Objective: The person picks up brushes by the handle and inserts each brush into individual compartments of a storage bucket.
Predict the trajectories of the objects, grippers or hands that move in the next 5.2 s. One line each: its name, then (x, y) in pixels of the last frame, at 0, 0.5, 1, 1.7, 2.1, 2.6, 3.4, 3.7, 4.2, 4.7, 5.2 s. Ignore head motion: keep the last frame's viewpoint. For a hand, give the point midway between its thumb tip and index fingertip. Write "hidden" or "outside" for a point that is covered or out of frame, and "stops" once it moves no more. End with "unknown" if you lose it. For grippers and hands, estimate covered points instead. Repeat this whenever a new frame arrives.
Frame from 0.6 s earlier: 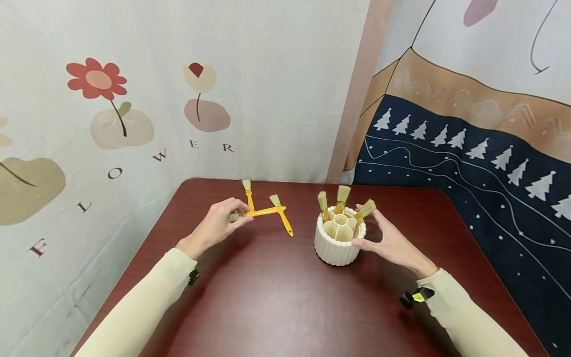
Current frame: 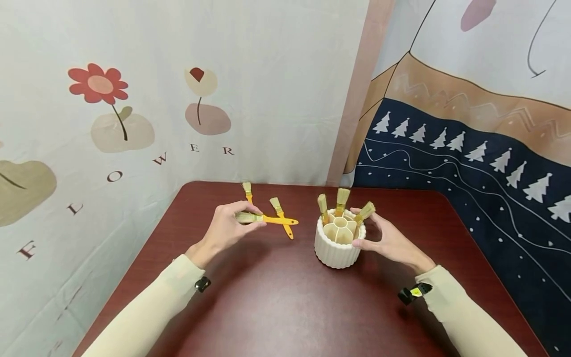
yellow-handled brush: (267, 219) (272, 219) (272, 220) (275, 218) (278, 220) (282, 216) (288, 214) (292, 215) (299, 217) (309, 215) (316, 213)
left hand: (255, 221) (260, 221) (260, 221) (265, 220) (269, 221) (273, 217) (280, 214) (284, 215) (292, 218) (302, 216) (309, 213)

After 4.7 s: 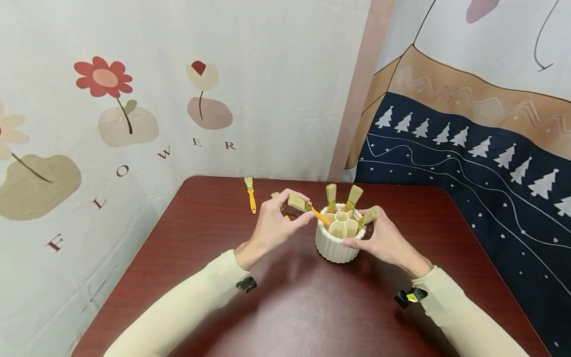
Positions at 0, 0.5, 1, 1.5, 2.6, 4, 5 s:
yellow-handled brush: (310, 209) (317, 207) (320, 209) (322, 210) (322, 210) (324, 204) (324, 204)
left hand: (304, 210) (310, 207) (314, 209) (317, 214) (315, 216) (253, 203) (248, 206)

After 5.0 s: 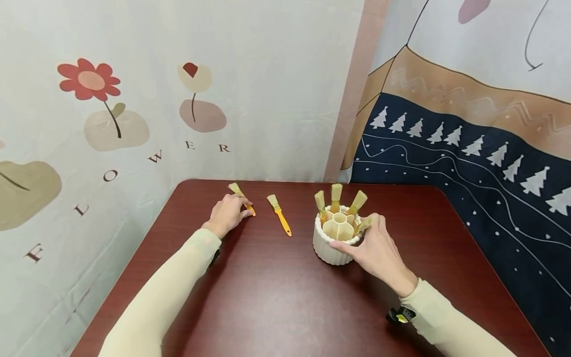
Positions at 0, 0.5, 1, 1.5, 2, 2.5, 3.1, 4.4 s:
yellow-handled brush: (242, 199) (241, 202) (243, 203) (243, 203) (243, 203) (244, 202) (243, 194) (250, 191)
left hand: (244, 209) (245, 207) (232, 200) (228, 200) (226, 202) (226, 202) (224, 199) (238, 192)
right hand: (339, 235) (340, 234) (343, 231) (348, 225) (346, 224) (346, 225) (346, 227) (343, 230)

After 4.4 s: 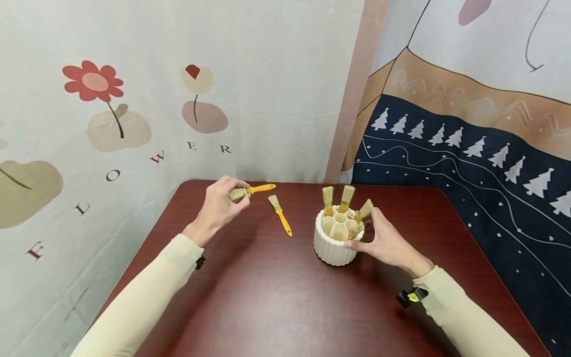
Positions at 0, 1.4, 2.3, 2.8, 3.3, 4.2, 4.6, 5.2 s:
yellow-handled brush: (252, 190) (275, 200) (294, 207) (303, 208) (312, 209) (317, 210) stops
left hand: (239, 192) (265, 201) (282, 206) (293, 208) (302, 208) (309, 210) stops

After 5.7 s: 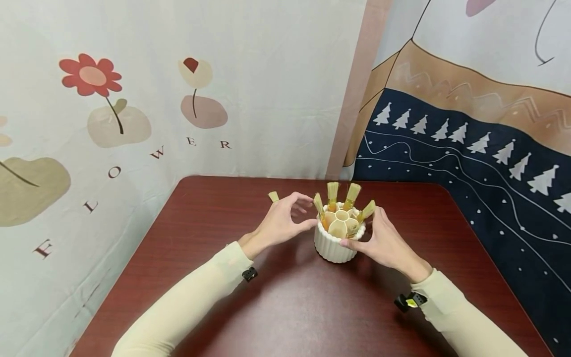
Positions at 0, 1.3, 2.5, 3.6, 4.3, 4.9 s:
yellow-handled brush: (274, 197) (281, 212) (284, 210) (282, 210) stops
left hand: (307, 213) (272, 207) (270, 209) (265, 210) stops

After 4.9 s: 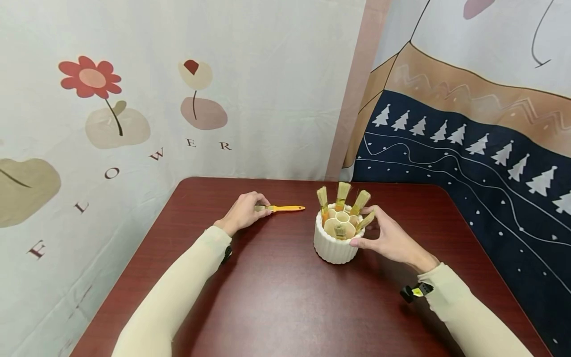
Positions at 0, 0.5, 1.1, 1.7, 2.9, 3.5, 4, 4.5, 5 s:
yellow-handled brush: (278, 208) (277, 205) (277, 201) (278, 202) (283, 208) (291, 213) (298, 215) (307, 218) (317, 219)
left hand: (262, 210) (261, 207) (262, 204) (263, 204) (272, 210) (279, 214) (286, 216) (297, 220) (308, 218)

